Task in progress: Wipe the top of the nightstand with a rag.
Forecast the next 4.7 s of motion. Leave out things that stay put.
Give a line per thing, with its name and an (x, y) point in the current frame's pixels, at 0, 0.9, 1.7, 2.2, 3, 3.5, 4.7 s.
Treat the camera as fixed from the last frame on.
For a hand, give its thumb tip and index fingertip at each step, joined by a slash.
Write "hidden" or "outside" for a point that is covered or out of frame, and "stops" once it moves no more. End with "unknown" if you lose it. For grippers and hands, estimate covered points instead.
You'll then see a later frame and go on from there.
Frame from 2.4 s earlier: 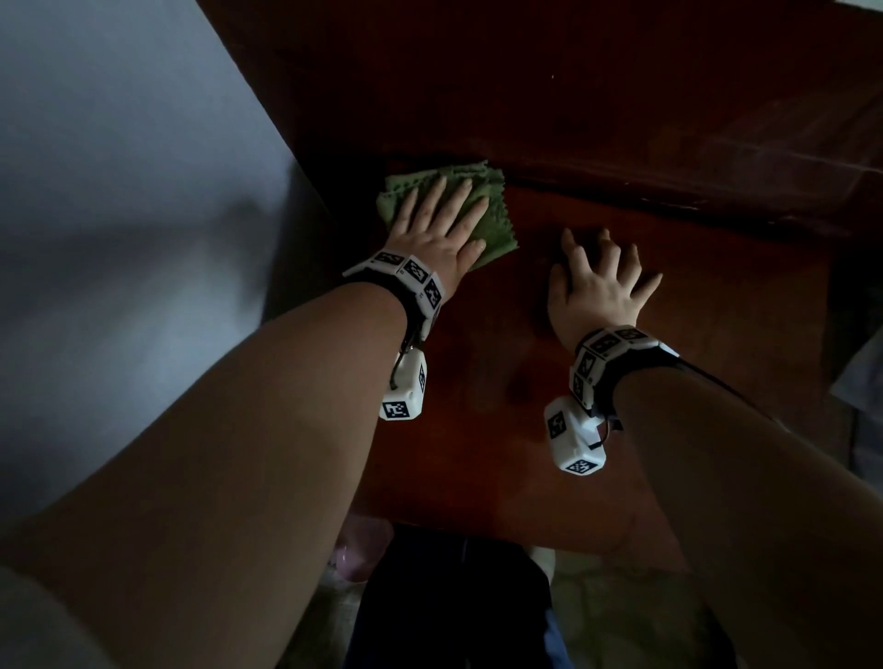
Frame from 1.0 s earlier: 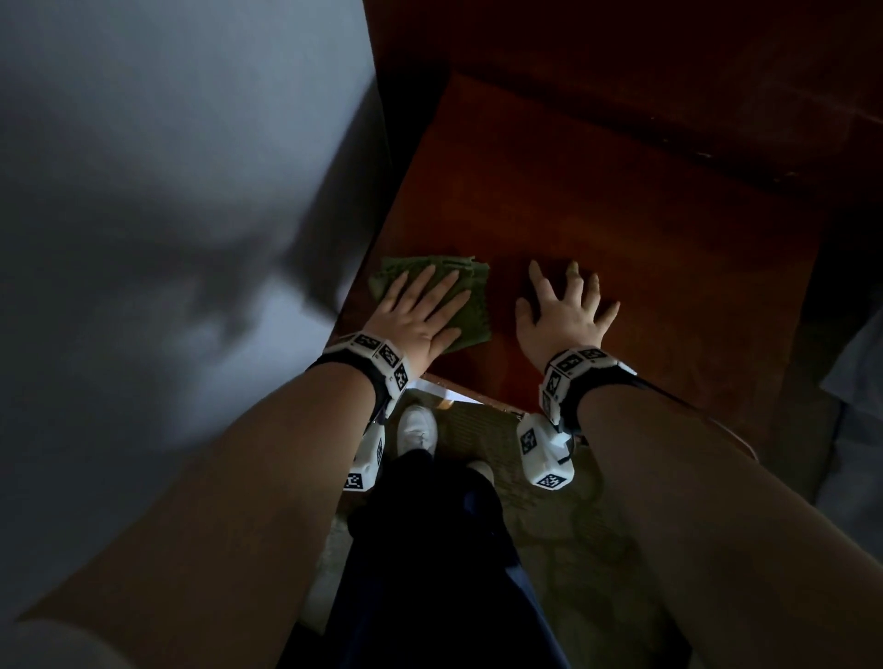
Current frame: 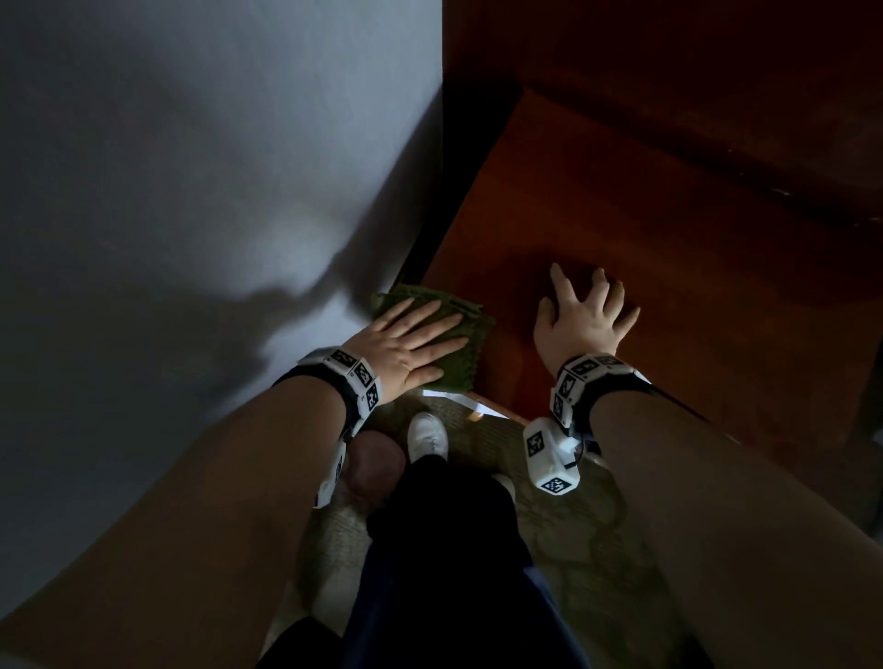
green rag: (435, 335) (469, 257) (528, 148) (540, 117) (514, 159) (494, 207) (507, 346)
left hand: (441, 363)/(453, 336) (470, 277)/(486, 265) (528, 175)/(553, 144) (546, 135)/(557, 103) (524, 184)/(516, 143) (509, 229)/(491, 191) (548, 361)/(518, 320)
right hand: (546, 300)/(558, 265) (558, 236)/(568, 205) (564, 192)/(581, 164) (562, 194)/(579, 166) (565, 218)/(581, 184) (572, 243)/(581, 205) (596, 356)/(592, 309)

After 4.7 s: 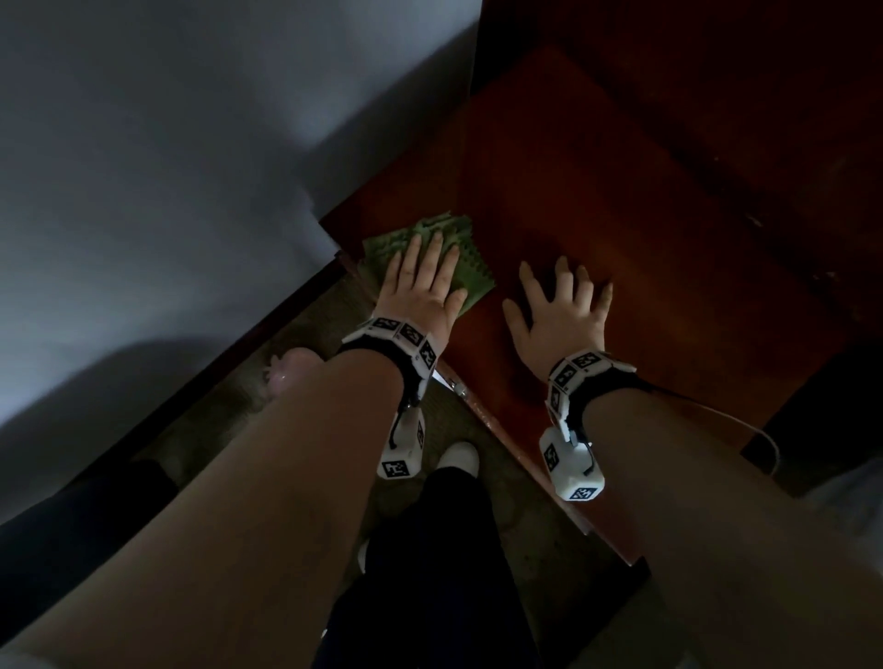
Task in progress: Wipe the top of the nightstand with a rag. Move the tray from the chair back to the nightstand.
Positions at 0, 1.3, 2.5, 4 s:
green rag: (430, 262) (443, 309) stops
left hand: (461, 288)/(450, 242) (412, 517)/(404, 509) outside outside
right hand: (509, 300)/(526, 259) (469, 479)/(464, 458) outside outside

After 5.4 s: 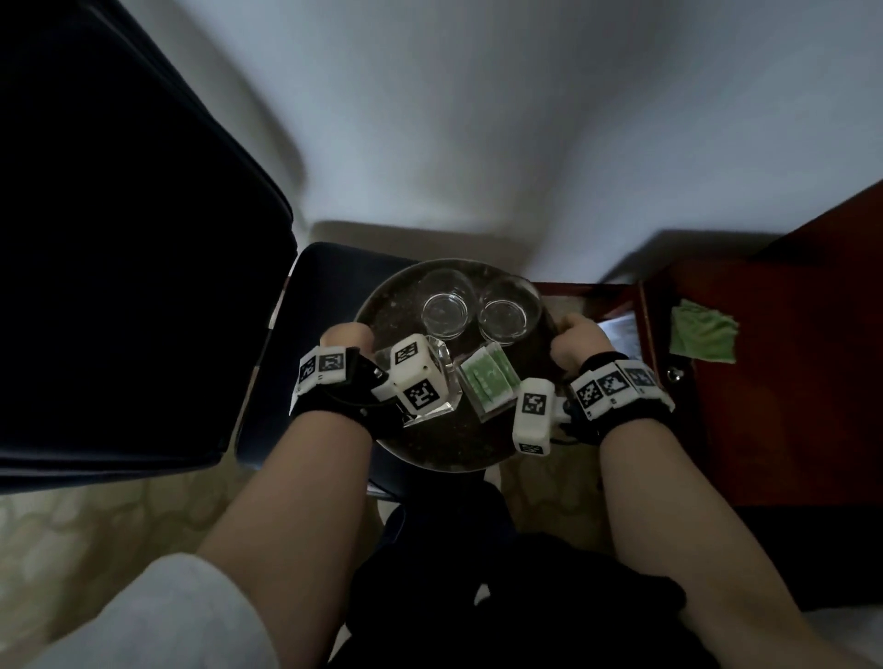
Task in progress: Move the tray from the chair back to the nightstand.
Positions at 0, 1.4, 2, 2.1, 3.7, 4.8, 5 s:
round tray with glasses and ashtray: (455, 364) (793, 422) (867, 414) (878, 399) outside (852, 451) (850, 450)
left hand: (364, 341)/(359, 345) (702, 382)/(672, 377) (789, 357)/(765, 342) (805, 337)/(779, 329) (882, 383)/(852, 379) (832, 388)/(816, 380) (834, 388)/(818, 377)
right hand: (559, 345)/(551, 332) outside outside outside outside outside/(880, 515) (880, 516)/(872, 514)

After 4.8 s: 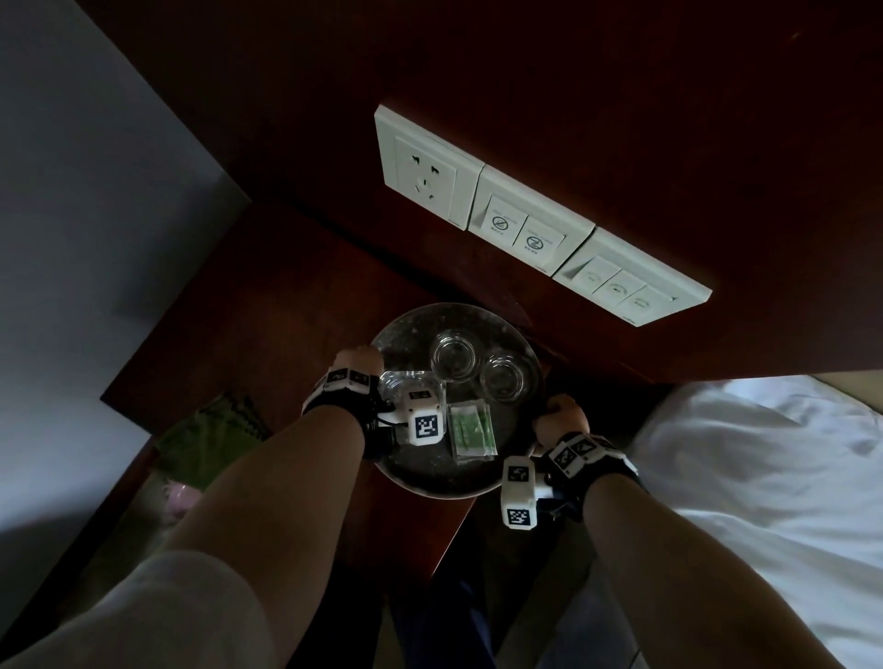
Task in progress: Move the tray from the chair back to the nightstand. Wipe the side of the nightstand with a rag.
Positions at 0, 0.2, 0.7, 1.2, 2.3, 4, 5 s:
green rag: (211, 437) (211, 437) (211, 437) hidden (228, 449) (98, 515) (142, 515)
left hand: (371, 365)/(364, 354) (374, 361)/(363, 346) (347, 355)/(332, 335) (205, 392)/(204, 351) (174, 475)/(179, 420) (9, 556)/(38, 530) (105, 549)/(105, 540)
right hand: (542, 426)/(540, 410) (534, 426)/(532, 422) (526, 390)/(534, 395) (394, 348)/(397, 323) (193, 479)/(206, 415) (40, 534)/(58, 518) (113, 526)/(104, 521)

